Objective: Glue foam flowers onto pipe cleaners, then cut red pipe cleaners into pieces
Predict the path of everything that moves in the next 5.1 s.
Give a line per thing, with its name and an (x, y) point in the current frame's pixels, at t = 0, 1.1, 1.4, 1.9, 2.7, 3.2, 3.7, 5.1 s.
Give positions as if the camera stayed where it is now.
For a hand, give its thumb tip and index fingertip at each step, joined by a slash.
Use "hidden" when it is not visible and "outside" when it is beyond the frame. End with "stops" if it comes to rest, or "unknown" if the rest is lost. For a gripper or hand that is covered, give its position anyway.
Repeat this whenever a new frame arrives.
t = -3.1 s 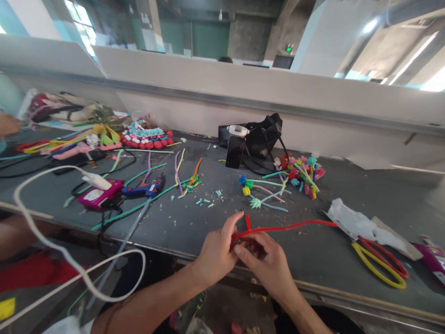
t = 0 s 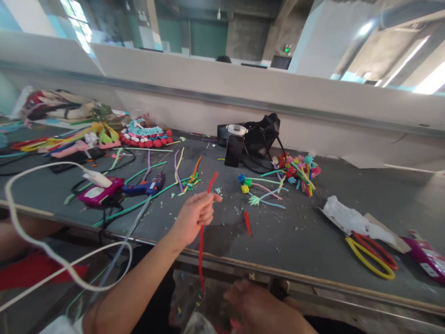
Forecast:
long red pipe cleaner: (202, 238) (225, 256) (228, 255) (222, 254) (218, 257) (213, 248) (212, 246) (215, 255)
short folded red pipe cleaner: (248, 223) (241, 216) (247, 217) (250, 226) (251, 231) (243, 220) (239, 215) (247, 230)
scissors with yellow and red handles: (359, 244) (359, 244) (359, 244) (359, 244) (359, 244) (355, 239) (353, 246) (264, 263)
left hand: (217, 195)/(221, 202) (243, 220)/(240, 222) (244, 222)/(242, 222) (249, 231)/(244, 234) (251, 234)/(248, 242) (239, 222)/(238, 230) (235, 217)/(235, 224) (242, 234)/(241, 237)
right hand: (235, 317)/(230, 310) (243, 228)/(241, 235) (244, 226)/(243, 234) (253, 222)/(249, 223) (253, 226)/(251, 229) (360, 237)/(360, 233) (344, 256)/(346, 239) (255, 260)/(245, 260)

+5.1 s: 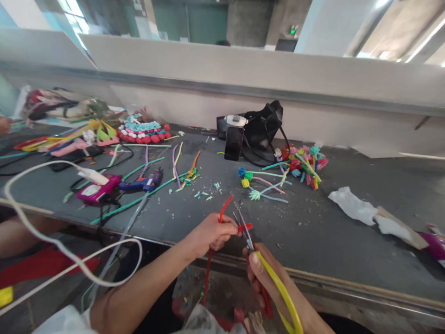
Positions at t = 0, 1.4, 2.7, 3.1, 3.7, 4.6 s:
short folded red pipe cleaner: (245, 227) (248, 225) (251, 236) (251, 237) (242, 218) (246, 222)
scissors with yellow and red handles: (259, 264) (271, 260) (277, 238) (275, 237) (256, 259) (256, 258)
left hand: (239, 231)/(239, 235) (247, 226)/(247, 229) (240, 230)/(236, 233) (249, 236)/(243, 240) (237, 221)/(231, 225) (239, 227)/(233, 229)
right hand: (251, 259)/(243, 257) (261, 242)/(259, 257) (260, 230)/(263, 218) (256, 229)/(262, 217) (248, 250)/(242, 250) (246, 248)/(239, 252)

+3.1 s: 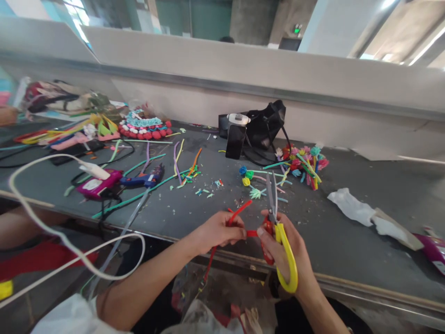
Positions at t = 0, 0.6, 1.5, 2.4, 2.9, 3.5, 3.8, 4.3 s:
short folded red pipe cleaner: (252, 234) (243, 215) (247, 219) (245, 218) (245, 220) (244, 219) (243, 219) (236, 218)
scissors with yellow and red handles: (276, 234) (258, 256) (257, 256) (256, 255) (256, 255) (255, 255) (255, 255) (253, 251)
left hand: (250, 233)/(243, 237) (238, 219)/(232, 222) (240, 224)/(234, 226) (239, 224)/(235, 226) (238, 225)/(235, 228) (237, 222)/(235, 228) (237, 223)/(234, 228) (234, 220)/(231, 224)
right hand: (257, 226)/(263, 215) (249, 246)/(242, 247) (247, 245)/(239, 249) (247, 241)/(241, 246) (248, 240)/(240, 250) (248, 240)/(242, 250) (248, 241)/(242, 249) (244, 235)/(239, 248)

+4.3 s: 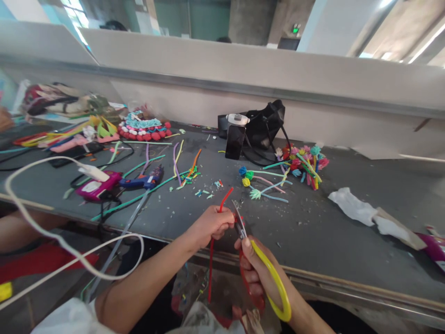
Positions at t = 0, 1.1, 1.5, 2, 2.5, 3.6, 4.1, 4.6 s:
long red pipe cleaner: (212, 245) (190, 243) (201, 240) (208, 255) (206, 258) (200, 258) (207, 255) (206, 260)
scissors with yellow and red handles: (253, 252) (268, 239) (266, 247) (266, 256) (263, 258) (261, 255) (261, 258) (258, 258)
left hand: (234, 222)/(231, 225) (219, 194)/(221, 201) (226, 202)/(228, 206) (242, 220)/(243, 227) (240, 226)/(243, 235) (239, 222)/(235, 229) (237, 222)/(237, 228) (240, 225)/(238, 231)
right hand: (244, 237)/(240, 249) (266, 219)/(251, 223) (261, 233)/(248, 233) (256, 244)/(249, 243) (253, 247)/(247, 248) (250, 241)/(254, 256) (250, 248)/(245, 257) (247, 248)/(244, 258)

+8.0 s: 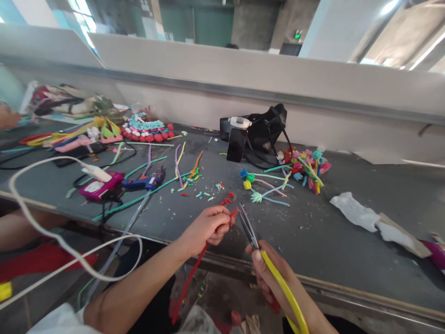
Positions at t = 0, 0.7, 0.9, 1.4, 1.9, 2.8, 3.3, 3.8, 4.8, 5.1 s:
long red pipe cleaner: (200, 257) (197, 262) (195, 263) (198, 259) (202, 260) (207, 255) (205, 252) (200, 254) (201, 256) (205, 273)
scissors with yellow and red handles: (264, 261) (258, 267) (260, 264) (268, 256) (274, 249) (259, 262) (263, 261) (265, 259) (268, 256) (273, 252)
left hand: (233, 221)/(232, 222) (240, 229)/(237, 234) (242, 225)/(237, 233) (243, 232)/(239, 239) (245, 234)/(239, 240) (241, 224)/(236, 228) (239, 224)/(237, 232) (240, 224)/(238, 230) (243, 234)/(239, 241) (255, 261)/(249, 265)
right hand: (253, 250)/(249, 258) (245, 256)/(243, 262) (245, 254)/(244, 260) (254, 244)/(251, 247) (258, 237)/(256, 235) (248, 251)/(243, 257) (250, 245)/(252, 258) unknown

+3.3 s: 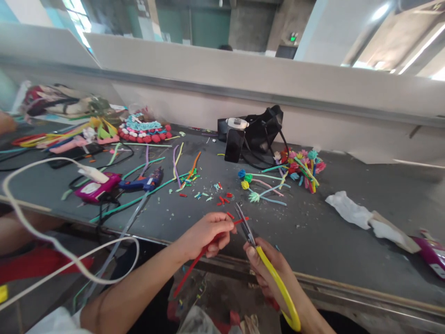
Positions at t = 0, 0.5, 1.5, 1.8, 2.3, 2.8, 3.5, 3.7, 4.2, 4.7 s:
long red pipe cleaner: (204, 251) (199, 253) (200, 255) (204, 273) (206, 240) (208, 244) (209, 268) (223, 262) (216, 232) (219, 234)
scissors with yellow and red handles: (261, 259) (262, 257) (266, 254) (270, 250) (264, 257) (260, 260) (267, 252) (271, 252) (264, 257) (264, 255)
left hand: (237, 223)/(235, 232) (238, 223)/(236, 230) (241, 233)/(237, 240) (253, 259)/(247, 263) (233, 219)/(234, 226) (237, 227)/(240, 231) (251, 257)/(245, 261) (250, 259)/(245, 262) (235, 220)/(236, 226) (237, 226)/(240, 231)

